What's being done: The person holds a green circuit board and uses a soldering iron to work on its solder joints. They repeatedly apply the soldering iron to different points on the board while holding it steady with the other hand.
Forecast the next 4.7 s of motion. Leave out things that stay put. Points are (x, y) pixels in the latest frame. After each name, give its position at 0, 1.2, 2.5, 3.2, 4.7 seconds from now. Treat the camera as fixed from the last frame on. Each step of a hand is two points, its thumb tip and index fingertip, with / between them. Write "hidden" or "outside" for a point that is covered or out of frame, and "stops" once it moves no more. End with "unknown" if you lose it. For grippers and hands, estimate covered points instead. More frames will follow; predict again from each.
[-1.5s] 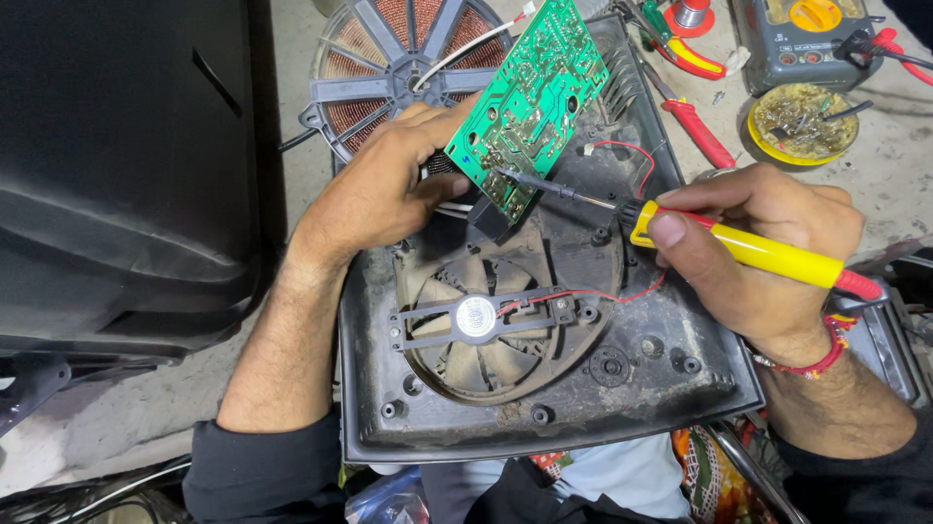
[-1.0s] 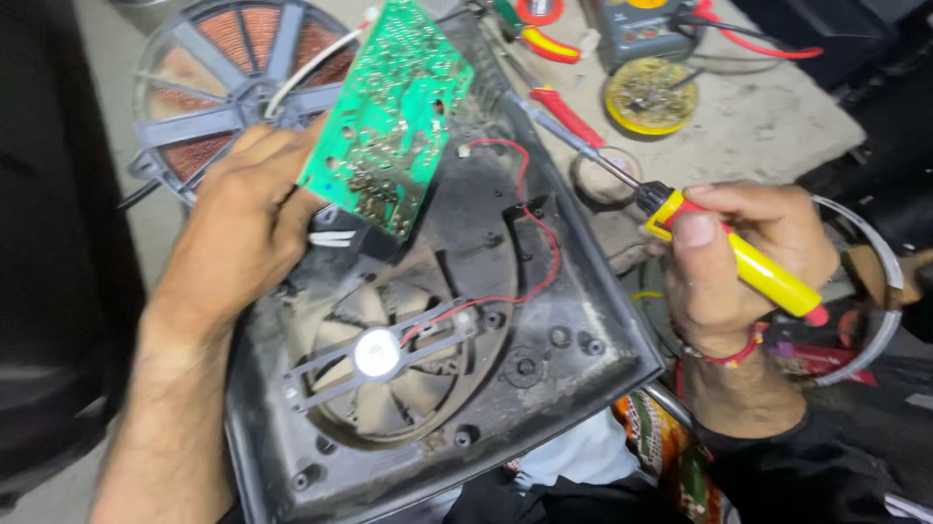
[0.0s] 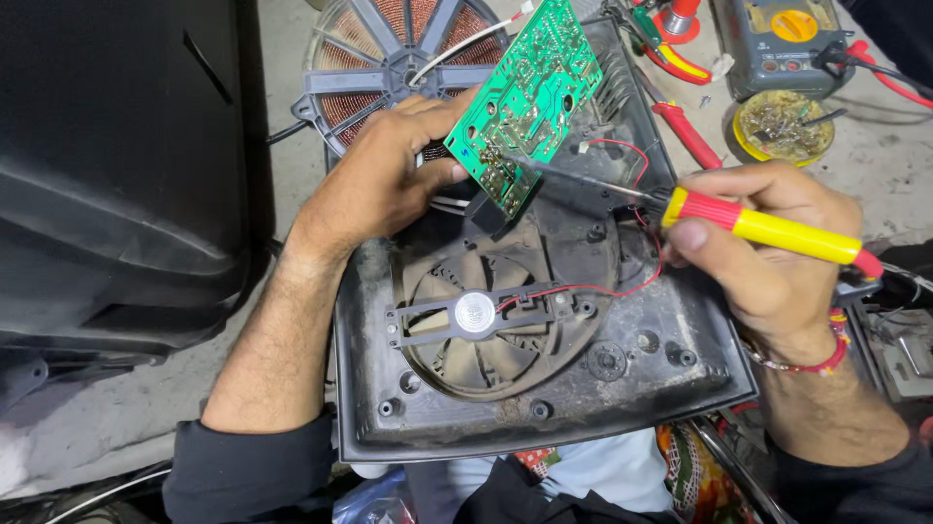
yellow and red soldering iron: (692, 208) (675, 219) (651, 256) (652, 256) (894, 326)
left hand: (471, 177)/(501, 105) (459, 179)/(496, 129) (447, 174)/(491, 103) (450, 180)/(491, 103) (475, 165)/(506, 105)
right hand: (689, 222)/(701, 199) (649, 241)/(654, 186) (610, 291)/(625, 219) (614, 291)/(628, 221) (855, 346)/(920, 310)

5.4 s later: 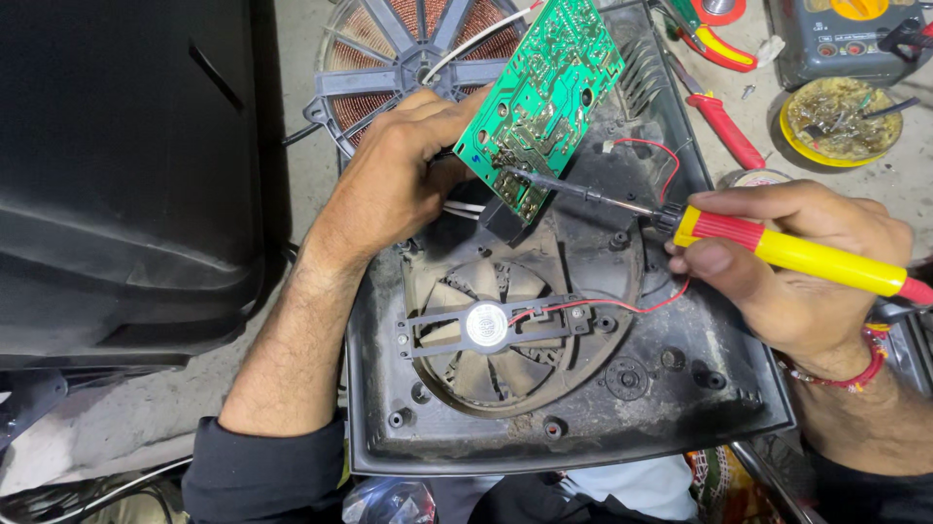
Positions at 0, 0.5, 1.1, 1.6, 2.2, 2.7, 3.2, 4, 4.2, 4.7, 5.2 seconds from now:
green circuit board: (539, 106) (540, 107) (541, 106) (537, 105) (542, 101) (541, 99) (541, 102) (550, 92) (553, 82) (534, 107) (540, 108)
yellow and red soldering iron: (714, 227) (703, 222) (699, 230) (701, 229) (699, 227) (700, 226) (702, 228) (921, 307) (903, 323) outside outside
left hand: (466, 176)/(507, 103) (463, 176)/(507, 104) (477, 182)/(513, 100) (472, 182)/(509, 95) (467, 182)/(508, 84) (469, 183)/(511, 74) (450, 174)/(502, 78) (469, 170)/(512, 76) (474, 161)/(520, 64) (461, 162)/(499, 92) (467, 167)/(497, 94)
right hand: (692, 235)/(712, 202) (674, 239)/(698, 198) (663, 250)/(695, 202) (667, 247)/(697, 202) (666, 246)/(691, 199) (668, 243)/(690, 199) (666, 249)/(694, 202) (863, 305)/outside (842, 314)/(918, 300) outside unknown

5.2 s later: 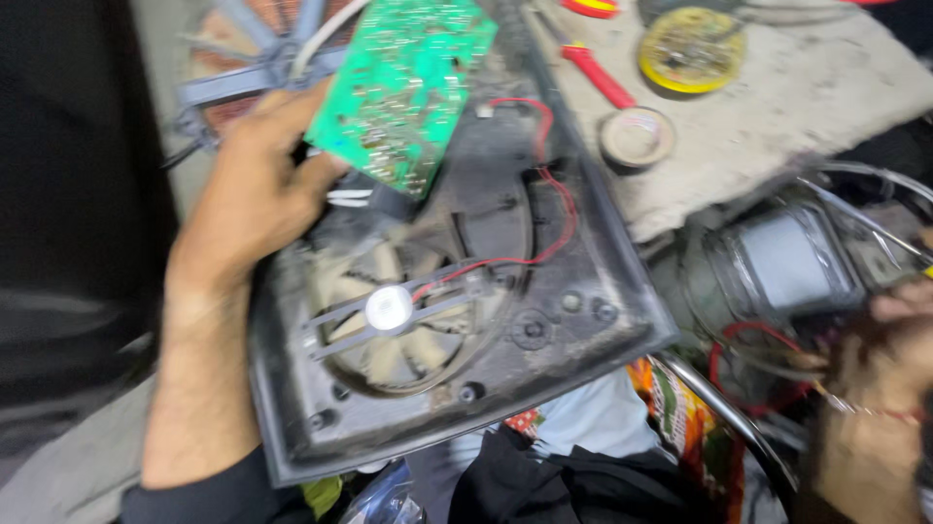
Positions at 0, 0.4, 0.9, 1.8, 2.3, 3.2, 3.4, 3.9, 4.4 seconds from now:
green circuit board: (402, 90) (397, 80) (458, 78) (413, 99) (418, 105) (418, 101) (416, 104) (420, 107) (426, 113)
yellow and red soldering iron: (898, 223) (929, 281) (820, 201) hidden hidden hidden hidden hidden hidden
left hand: (347, 161)/(354, 83) (359, 154)/(369, 110) (404, 150)/(419, 73) (388, 114)/(381, 145) (403, 117)/(391, 150) (382, 93)/(386, 129) (378, 96)/(381, 125) (382, 112)/(384, 149) (398, 118)/(395, 154)

